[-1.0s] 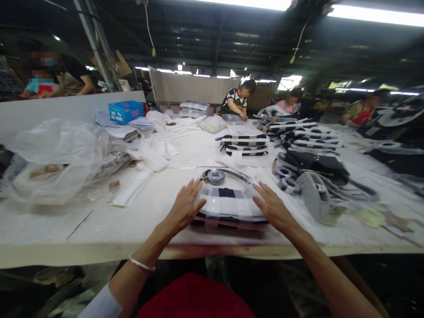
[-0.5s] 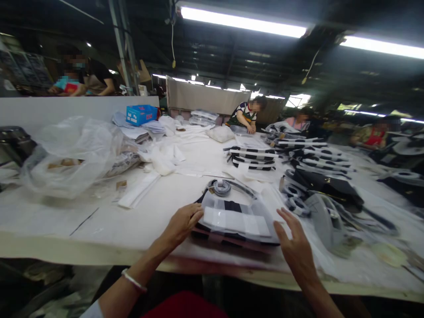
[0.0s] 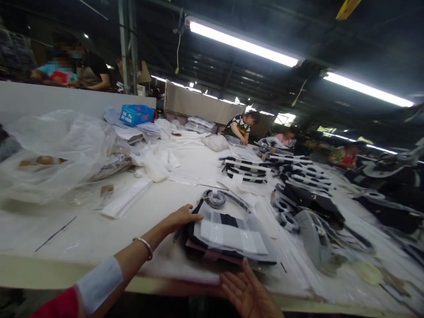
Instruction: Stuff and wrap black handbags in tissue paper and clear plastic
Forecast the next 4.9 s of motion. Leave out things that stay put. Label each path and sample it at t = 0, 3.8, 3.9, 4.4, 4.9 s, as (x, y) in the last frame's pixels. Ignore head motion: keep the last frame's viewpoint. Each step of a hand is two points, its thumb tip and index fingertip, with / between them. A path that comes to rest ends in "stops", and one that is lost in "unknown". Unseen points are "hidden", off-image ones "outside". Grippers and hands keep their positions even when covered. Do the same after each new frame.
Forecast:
black handbag with gold clasp: (315, 205) (307, 175) (303, 180) (229, 243) (219, 245)
left hand: (204, 216)/(198, 213) (224, 208)/(226, 216) (223, 206)/(226, 214) (200, 200)/(209, 204) unknown
right hand: (246, 260)/(234, 266) (324, 149)/(326, 151) (319, 152)/(320, 153) (237, 206)/(242, 207) (235, 238)/(234, 225)

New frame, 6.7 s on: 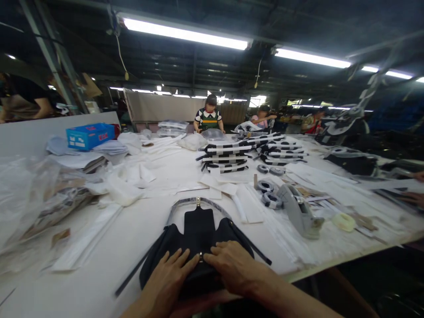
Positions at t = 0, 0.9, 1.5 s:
black handbag with gold clasp: (198, 250) (195, 246) (193, 239)
left hand: (176, 279)/(198, 258) (197, 291)/(201, 273) (207, 264)/(213, 242)
right hand: (215, 276)/(205, 262) (202, 268)/(199, 247) (217, 254)/(212, 237)

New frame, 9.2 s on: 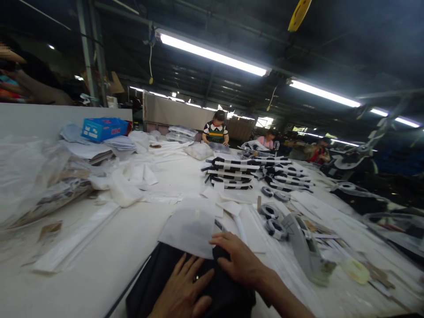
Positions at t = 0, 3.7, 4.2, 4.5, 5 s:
white tissue paper sheet: (191, 230) (206, 261) (208, 245) (209, 250) (209, 260)
right hand: (225, 264)/(209, 243) (196, 279)/(198, 257) (193, 275)/(195, 269) unknown

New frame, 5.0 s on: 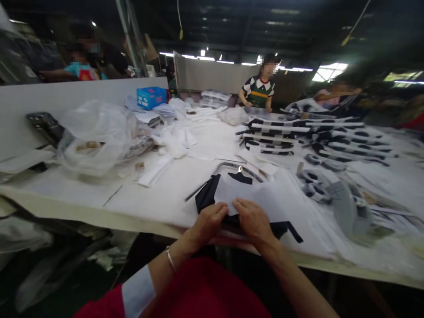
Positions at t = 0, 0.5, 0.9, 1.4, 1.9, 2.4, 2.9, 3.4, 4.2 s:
left hand: (225, 212)/(230, 212) (217, 213)/(224, 211) (209, 208)/(217, 207) (204, 205)/(212, 205) (205, 206)/(212, 202) (206, 209)/(211, 205) (224, 209)/(233, 201) (235, 217)/(240, 207) (232, 215)/(237, 209)
right hand: (244, 211)/(234, 202) (241, 208)/(232, 199) (238, 212)/(230, 198) (236, 215)/(231, 197) (226, 227)/(233, 196) (231, 224)/(233, 196) (232, 217)/(233, 198) (248, 213)/(243, 201) (243, 207)/(238, 205)

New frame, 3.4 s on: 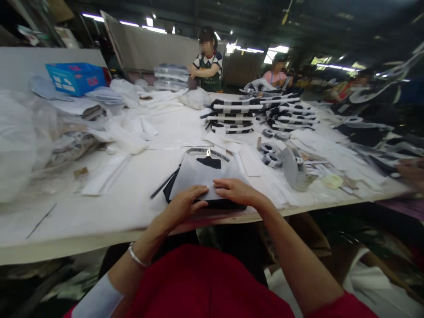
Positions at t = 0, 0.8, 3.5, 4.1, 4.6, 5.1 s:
white tissue paper sheet: (208, 178) (205, 174) (205, 169) (203, 172) stops
right hand: (213, 190)/(209, 180) (209, 186)/(205, 185) (205, 185)/(203, 182) (209, 187)/(204, 186) stops

